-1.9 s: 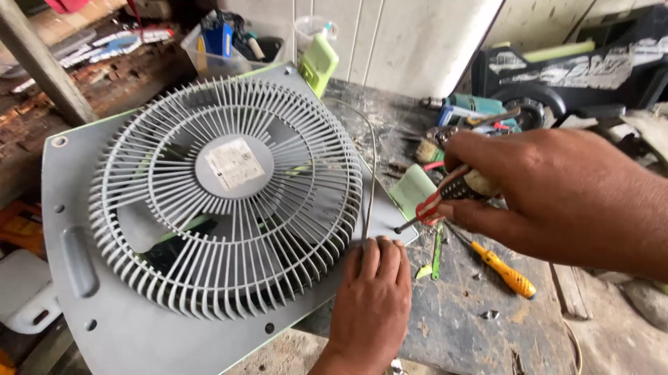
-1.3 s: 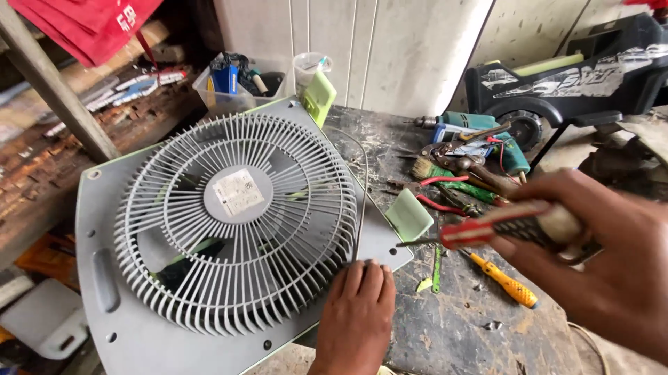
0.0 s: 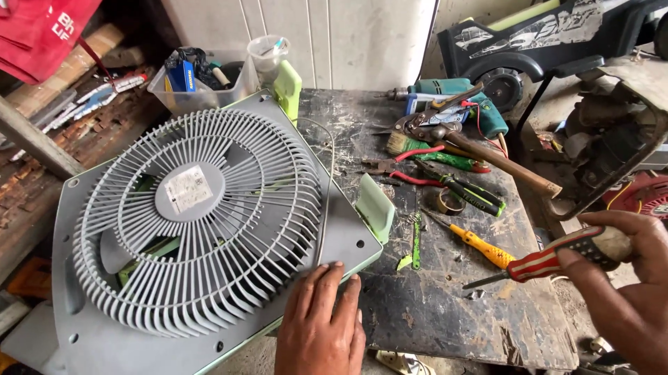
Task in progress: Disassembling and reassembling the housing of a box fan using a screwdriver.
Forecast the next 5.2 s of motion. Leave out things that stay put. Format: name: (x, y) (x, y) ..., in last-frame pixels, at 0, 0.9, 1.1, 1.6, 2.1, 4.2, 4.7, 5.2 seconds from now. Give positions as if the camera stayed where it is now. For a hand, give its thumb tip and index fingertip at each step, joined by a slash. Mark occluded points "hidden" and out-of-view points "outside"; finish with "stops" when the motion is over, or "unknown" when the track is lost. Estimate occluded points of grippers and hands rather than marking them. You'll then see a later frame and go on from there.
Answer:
gray and green box fan: (198, 231) (198, 231) (198, 231) (198, 231) (198, 231) (200, 235) (198, 246) (188, 249)
red stars-and-stripes screwdriver: (545, 262) (541, 273) (537, 275) (533, 276) (529, 279) hidden hidden hidden
left hand: (358, 310)/(358, 278) (427, 325)/(410, 287) (425, 312)/(418, 296) (419, 314)/(421, 306) (417, 319)/(419, 311) outside/(136, 362) (309, 354)/(297, 347) (311, 351)/(298, 354)
right hand: (563, 255)/(584, 220) (596, 262)/(599, 223) (588, 267)/(594, 226) (580, 263)/(588, 225) (573, 267)/(580, 229) unknown

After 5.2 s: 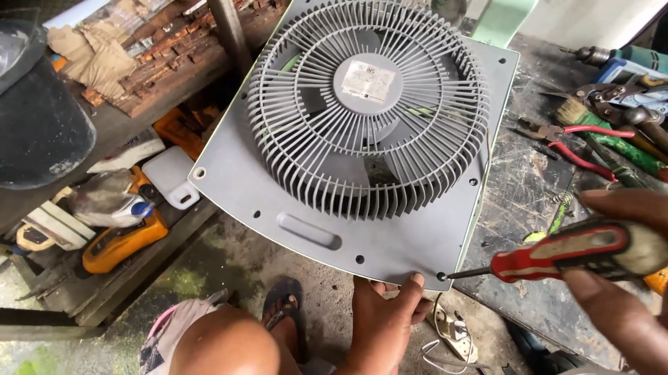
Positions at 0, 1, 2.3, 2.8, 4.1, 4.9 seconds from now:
red stars-and-stripes screwdriver: hidden (508, 248) (526, 275) (524, 273) (555, 250) (537, 257)
left hand: (417, 276)/(398, 273) (427, 289)/(425, 321) (466, 281)/(478, 275) (468, 284)/(472, 279) (467, 278)/(476, 273) (461, 282)/(472, 276)

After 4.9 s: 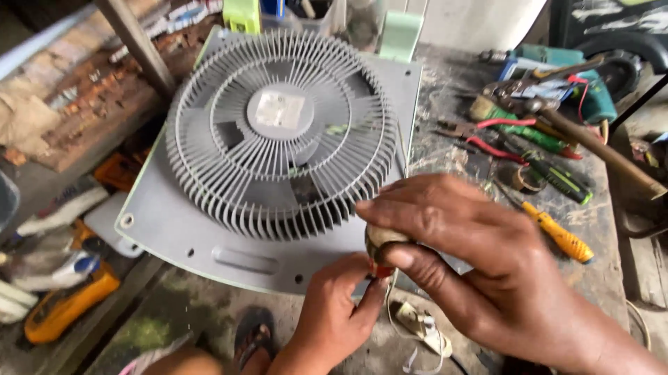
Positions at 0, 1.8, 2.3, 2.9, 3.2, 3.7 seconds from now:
red stars-and-stripes screwdriver: (383, 250) (435, 197) (424, 223) (396, 267) (412, 244) (417, 235)
left hand: (382, 280)/(391, 273) (370, 269)/(375, 263) (379, 271)/(384, 267) (374, 287)/(375, 285) (343, 275)/(342, 254) (219, 249)/(187, 249)
right hand: (387, 252)/(367, 200) (412, 208)/(411, 169) (409, 229)/(404, 188) (397, 294)/(368, 242) (411, 264)/(398, 198) (427, 249)/(411, 174)

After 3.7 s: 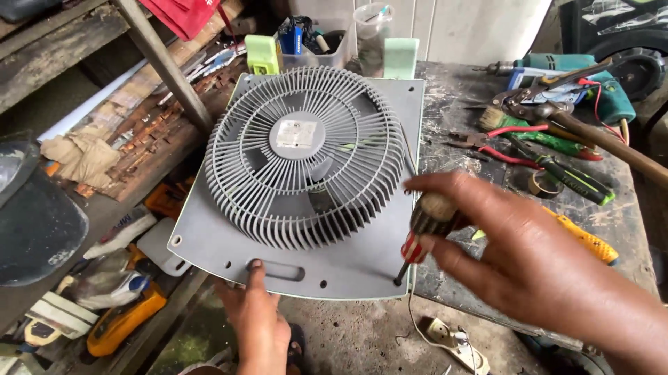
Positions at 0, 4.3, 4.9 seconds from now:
gray and green box fan: (301, 177) (334, 181) (334, 174)
red stars-and-stripes screwdriver: (422, 235) hidden (448, 264)
left hand: (254, 261)/(227, 263) (290, 285)/(293, 278) (354, 287)/(343, 288)

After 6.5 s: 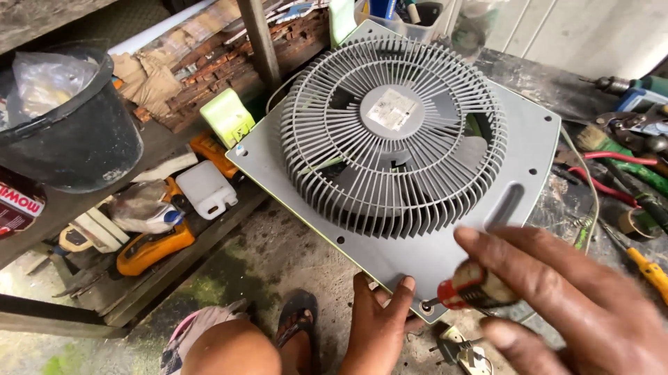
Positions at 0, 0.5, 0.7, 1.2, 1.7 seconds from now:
red stars-and-stripes screwdriver: (467, 292) (478, 299) (485, 300) (479, 300) (483, 306)
right hand: (474, 329)/(467, 237) (470, 351)/(475, 250) (479, 342)/(475, 246) (479, 345)/(471, 256) (497, 366)/(475, 255)

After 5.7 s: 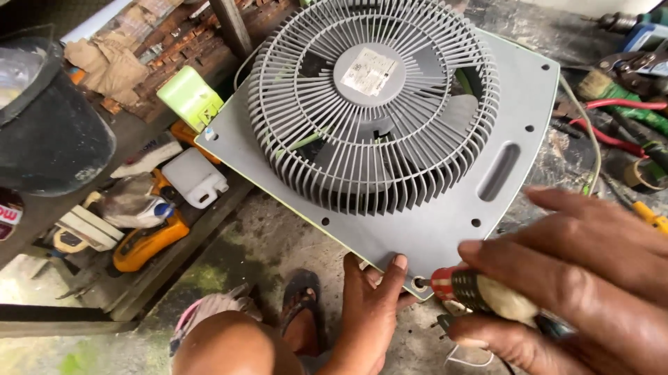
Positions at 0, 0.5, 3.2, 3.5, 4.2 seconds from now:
red stars-and-stripes screwdriver: hidden (453, 298) hidden hidden (590, 216)
left hand: (398, 261)/(382, 250) (399, 261)/(382, 259) (424, 221)/(403, 234) (441, 218)/(416, 225) (466, 264)/(439, 222)

